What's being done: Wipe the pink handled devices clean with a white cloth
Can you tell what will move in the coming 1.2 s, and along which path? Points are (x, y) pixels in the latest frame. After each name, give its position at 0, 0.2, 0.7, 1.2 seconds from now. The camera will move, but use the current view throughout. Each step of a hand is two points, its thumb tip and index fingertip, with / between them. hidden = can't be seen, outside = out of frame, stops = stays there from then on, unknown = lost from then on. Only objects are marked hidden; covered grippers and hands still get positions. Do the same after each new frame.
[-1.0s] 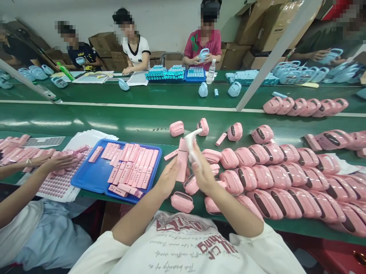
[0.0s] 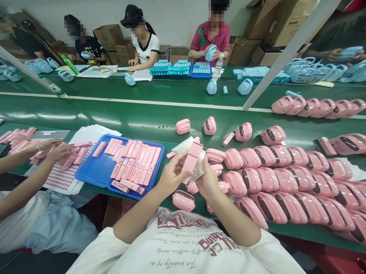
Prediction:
white cloth: (189, 155) (194, 163) (210, 136) (208, 135)
pink rectangular stick: (192, 158) (190, 157) (209, 127) (204, 126)
left hand: (192, 170)/(189, 153) (185, 163)/(189, 155) (178, 135)/(176, 128) (179, 131)/(182, 129)
right hand: (204, 155)/(189, 152) (186, 168)/(181, 158) (208, 131)/(209, 134) (216, 123)/(211, 125)

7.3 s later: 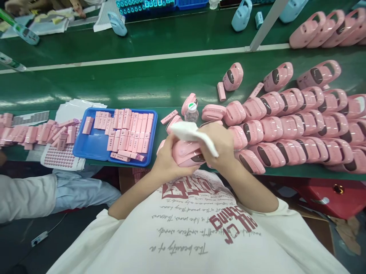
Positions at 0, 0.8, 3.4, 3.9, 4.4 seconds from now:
white cloth: (193, 135) (194, 120) hidden (177, 138) hidden
pink handled device: (188, 152) (179, 133) (159, 82) stops
pink rectangular stick: hidden hidden (138, 124) (148, 131) (157, 139)
left hand: (196, 168)/(182, 134) (167, 126)/(178, 130) (143, 115)/(159, 118) unknown
right hand: (199, 137)/(194, 139) (197, 133)/(189, 119) unknown

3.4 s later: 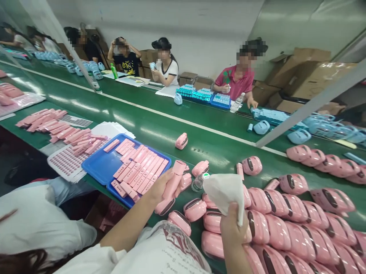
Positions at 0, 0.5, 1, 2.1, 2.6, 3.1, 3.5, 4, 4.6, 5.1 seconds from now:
white cloth: hidden (193, 201) hidden (181, 211) (223, 214) (210, 191) (199, 173) (258, 176) (252, 176) (217, 169)
pink rectangular stick: (174, 180) (180, 194) (186, 212) (175, 169) (181, 139) (186, 141) stops
pink handled device: (200, 168) (200, 168) (200, 168) (200, 168) (200, 168) (203, 164) (193, 157) (164, 181) (168, 182) (185, 182)
clear plastic bottle: (200, 182) (200, 182) (200, 182) (200, 182) (200, 182) (200, 182) (212, 180) (226, 178) (218, 178) (209, 177)

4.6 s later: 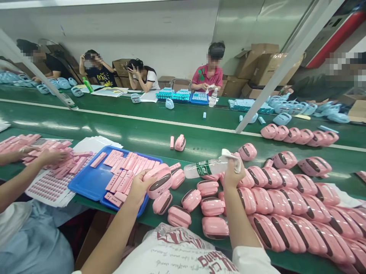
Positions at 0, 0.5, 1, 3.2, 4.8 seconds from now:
white cloth: (232, 158) (202, 160) (192, 164) (197, 174) hidden
pink handled device: (158, 180) (172, 175) (178, 176) (177, 180) (165, 138)
clear plastic bottle: (205, 167) (197, 168) stops
left hand: (159, 176)/(157, 172) (167, 171)/(169, 167) (171, 169)/(175, 172) (164, 166)/(168, 169) (165, 140)/(164, 139)
right hand: (231, 158)/(231, 154) (203, 159)/(198, 160) (187, 181)/(185, 165) (195, 181)/(180, 175) unknown

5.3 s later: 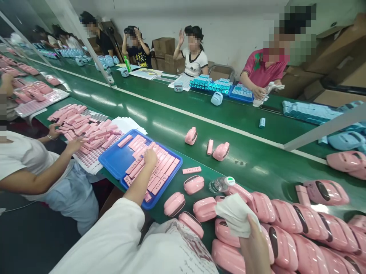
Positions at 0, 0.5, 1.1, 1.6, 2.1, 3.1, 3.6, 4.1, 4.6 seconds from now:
white cloth: hidden (227, 204) (252, 199) (216, 192) (204, 178) (203, 222) (206, 209) (218, 210) (203, 202)
pink rectangular stick: hidden (181, 177) (222, 246) (206, 212) (175, 187) (193, 152) (198, 142) stops
pink handled device: (194, 184) (194, 184) (194, 184) (194, 184) (194, 184) (194, 184) (195, 183) (195, 186) (196, 191)
left hand: (161, 150)/(157, 148) (181, 180)/(180, 174) (199, 209)/(213, 220) (206, 191)/(207, 194) (183, 176)/(187, 186) unknown

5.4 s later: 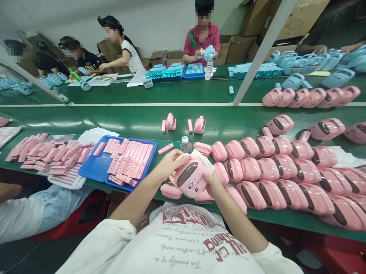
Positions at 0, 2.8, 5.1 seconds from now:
white cloth: (203, 160) (175, 162) (151, 162)
pink handled device: (192, 176) (156, 163) (142, 123)
left hand: (191, 156)/(185, 159) (145, 165)/(158, 158) unknown
right hand: (203, 173)/(196, 160) (174, 164)/(170, 164) (150, 171)/(145, 165)

